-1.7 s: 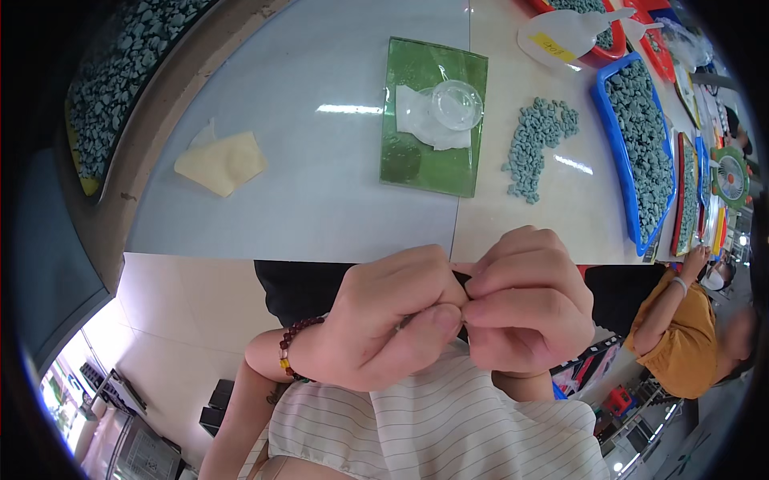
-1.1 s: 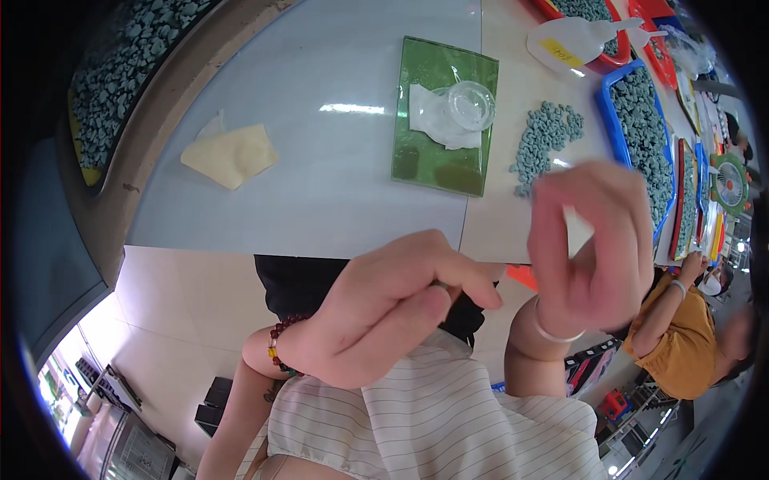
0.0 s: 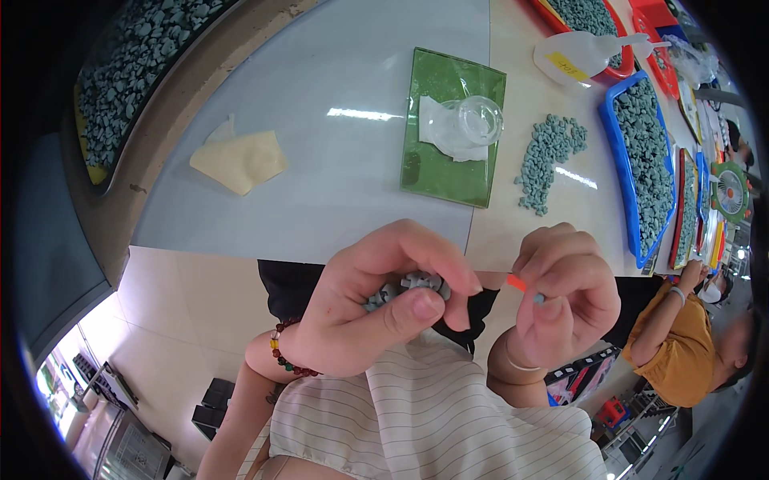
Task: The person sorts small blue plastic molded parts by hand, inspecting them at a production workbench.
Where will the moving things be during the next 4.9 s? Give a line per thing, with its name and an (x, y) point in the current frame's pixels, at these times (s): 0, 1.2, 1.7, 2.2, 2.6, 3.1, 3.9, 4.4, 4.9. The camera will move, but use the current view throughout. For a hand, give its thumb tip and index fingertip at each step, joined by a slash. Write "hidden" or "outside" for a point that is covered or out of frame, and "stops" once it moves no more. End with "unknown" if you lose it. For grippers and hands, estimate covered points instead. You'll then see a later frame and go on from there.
handful of small blue plastic parts: (406, 289) (390, 308) (380, 323) (391, 316) (399, 312) (400, 310) (383, 296) (398, 300) (395, 294)
small blue plastic part: (538, 299) (494, 301) (481, 303) (483, 306) (492, 319) (490, 319) hidden hidden hidden
left hand: (440, 297)/(459, 290) (456, 325)/(448, 283) (462, 327)/(440, 290) (462, 330)/(450, 294) (473, 335)/(473, 298) (476, 337)/(452, 305) (432, 310)/(450, 280) (438, 306)/(467, 295) (442, 305)/(482, 280)
right hand: (529, 291)/(537, 280) (481, 290)/(500, 282) (467, 306)/(497, 295) (478, 316)/(493, 304) (456, 348)/(496, 288) (460, 329)/(494, 289) (664, 197)/(676, 190) (583, 166)/(589, 156) (588, 172)/(593, 167)

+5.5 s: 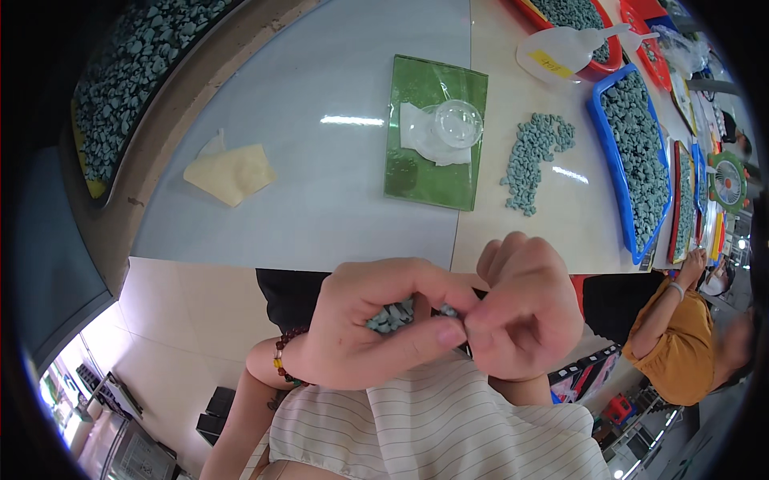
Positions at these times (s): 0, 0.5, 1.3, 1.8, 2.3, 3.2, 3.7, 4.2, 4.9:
handful of small blue plastic parts: (392, 317) (395, 322) (349, 313) (336, 333) (365, 317) (344, 316) (393, 312) (381, 339) hidden
small blue plastic part: hidden hidden (472, 134) (432, 323) (445, 329) hidden hidden hidden hidden
small blue plastic part: hidden hidden hidden hidden hidden (543, 182) (512, 240) (454, 325) (444, 337)
left hand: (460, 340)/(456, 313) (447, 324)/(440, 318) (413, 330)/(427, 307) (429, 336)/(392, 321) (431, 334)/(417, 310) (335, 238)/(363, 312) (449, 321)/(450, 309) (437, 327)/(429, 323) (446, 347)/(417, 338)
right hand: (461, 316)/(479, 317) (465, 317)/(476, 311) (502, 147)/(506, 140) (439, 322)/(449, 300) (430, 333)/(452, 304) (555, 193)/(560, 183) (532, 244)/(542, 236) (450, 313)/(460, 316) (447, 337)/(451, 318)

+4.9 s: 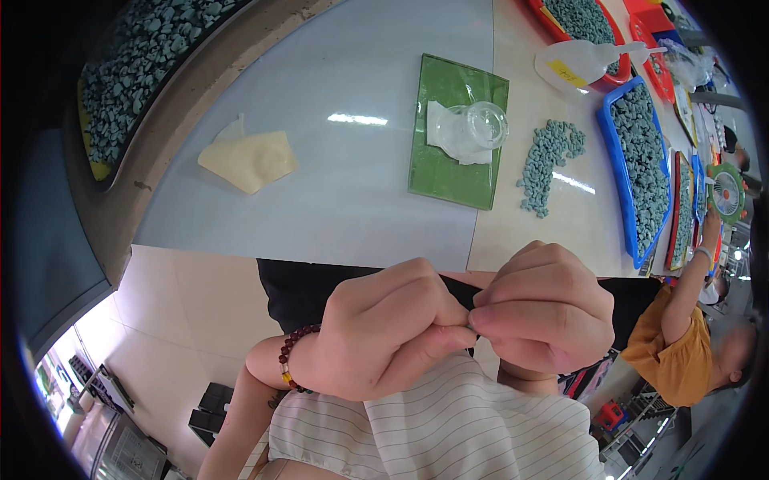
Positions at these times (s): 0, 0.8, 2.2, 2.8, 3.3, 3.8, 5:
handful of small blue plastic parts: hidden hidden hidden (385, 305) (397, 298) (410, 291) hidden
small blue plastic part: (471, 328) (497, 134) (462, 323) (464, 322) hidden hidden hidden
small blue plastic part: hidden hidden hidden hidden hidden (548, 205) (480, 317)
left hand: (473, 337)/(443, 329) (383, 323)/(438, 332) (462, 355)/(434, 319) (464, 346)/(442, 308) (317, 194)/(349, 191) (455, 294)/(442, 296) (467, 325)/(453, 316)
right hand: (471, 329)/(481, 307) (525, 142)/(532, 136) (464, 314)/(484, 300) (461, 330)/(482, 308) (651, 185)/(662, 174) (562, 217)/(568, 208) (470, 314)/(488, 305)

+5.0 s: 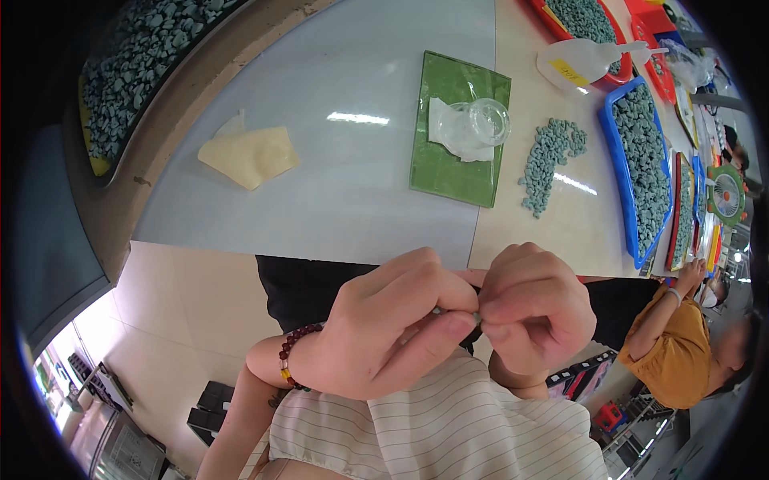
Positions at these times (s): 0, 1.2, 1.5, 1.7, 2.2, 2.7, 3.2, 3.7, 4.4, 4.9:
handful of small blue plastic parts: hidden (350, 314) (361, 312) (364, 322) (391, 299) (386, 252) (414, 310) (405, 306) (416, 307) (390, 301)
small blue plastic part: (477, 317) (526, 212) (474, 316) (460, 313) (466, 318) (671, 189) hidden hidden hidden hidden
small blue plastic part: hidden hidden hidden hidden hidden hidden (562, 159) (571, 171) (531, 232) (471, 305)
left hand: (464, 325)/(451, 316) (427, 322)/(440, 299) (446, 322)/(415, 299) (454, 330)/(419, 307) (462, 342)/(446, 305) (400, 259)/(422, 245) (446, 312)/(474, 318) (458, 307)/(470, 313) (468, 317)/(444, 314) (461, 332)/(437, 313)
right hand: (468, 314)/(486, 305) (531, 206)/(547, 202) (468, 313)/(489, 295) (461, 304)/(481, 295) (456, 329)/(486, 301) (657, 189)/(670, 184) (573, 169)/(578, 161) (579, 181)/(583, 176) (473, 309)/(486, 293) (474, 298)/(499, 279)

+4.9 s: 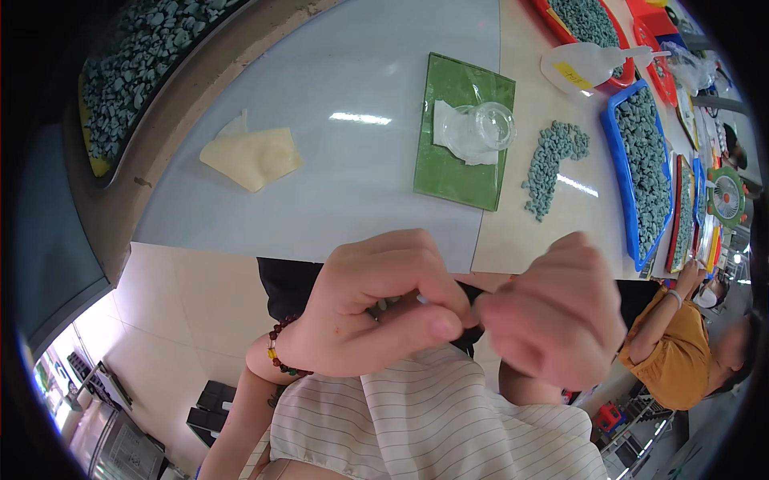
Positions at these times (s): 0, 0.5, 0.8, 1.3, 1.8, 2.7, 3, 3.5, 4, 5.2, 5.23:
handful of small blue plastic parts: (394, 305) (365, 292) (355, 299) (359, 314) (381, 297) (398, 303) (400, 303) (394, 299) (337, 260) (401, 324) (401, 324)
small blue plastic part: (476, 310) (507, 135) (505, 297) (456, 310) (470, 317) (468, 328) (464, 328) (475, 329) hidden hidden hidden
left hand: (466, 336)/(441, 317) (433, 330)/(440, 299) (442, 316)/(410, 285) (454, 328)/(418, 303) (458, 336)/(436, 304) (451, 346)/(447, 319) (449, 346)/(435, 323) (445, 350)/(446, 313) (320, 187)/(357, 231) (441, 310)/(442, 309) (439, 309)/(442, 310)
right hand: (479, 303)/(504, 284) (534, 152)/(544, 139) (506, 263)/(523, 255) (464, 305)/(482, 297) (460, 326)/(485, 296) (462, 327)/(475, 302) (457, 328)/(469, 302) (466, 322)/(493, 296) (647, 182)/(656, 172) (471, 303)/(481, 290) (472, 304)/(481, 290)

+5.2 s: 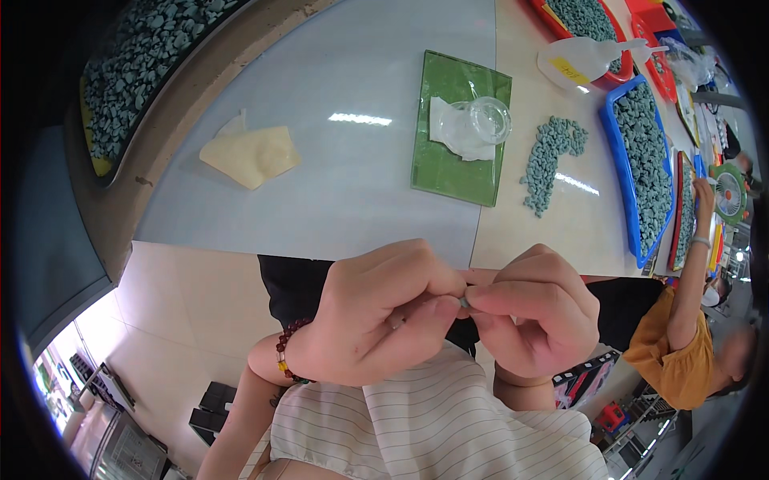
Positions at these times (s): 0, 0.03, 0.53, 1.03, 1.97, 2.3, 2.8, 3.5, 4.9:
handful of small blue plastic parts: (398, 320) (397, 320) (377, 291) (369, 298) (354, 310) (357, 313) (362, 316) (368, 321) (421, 291)
small blue plastic part: (464, 304) (465, 303) (525, 204) (498, 132) (449, 305) (450, 312) (451, 321) (461, 339) hidden
left hand: (437, 306)/(440, 306) (436, 305)/(440, 307) (414, 286)/(418, 290) (347, 260)/(393, 279) (440, 327)/(410, 302) (449, 338)/(414, 312) (449, 344)/(420, 325) (450, 370)/(429, 327) (379, 277)/(420, 303)
right hand: (470, 300)/(478, 285) (470, 300)/(478, 286) (518, 228)/(531, 210) (530, 138)/(530, 131) (462, 295)/(474, 289) (463, 301)/(480, 296) (457, 312)/(474, 302) (463, 333)/(494, 327) (595, 171)/(599, 157)

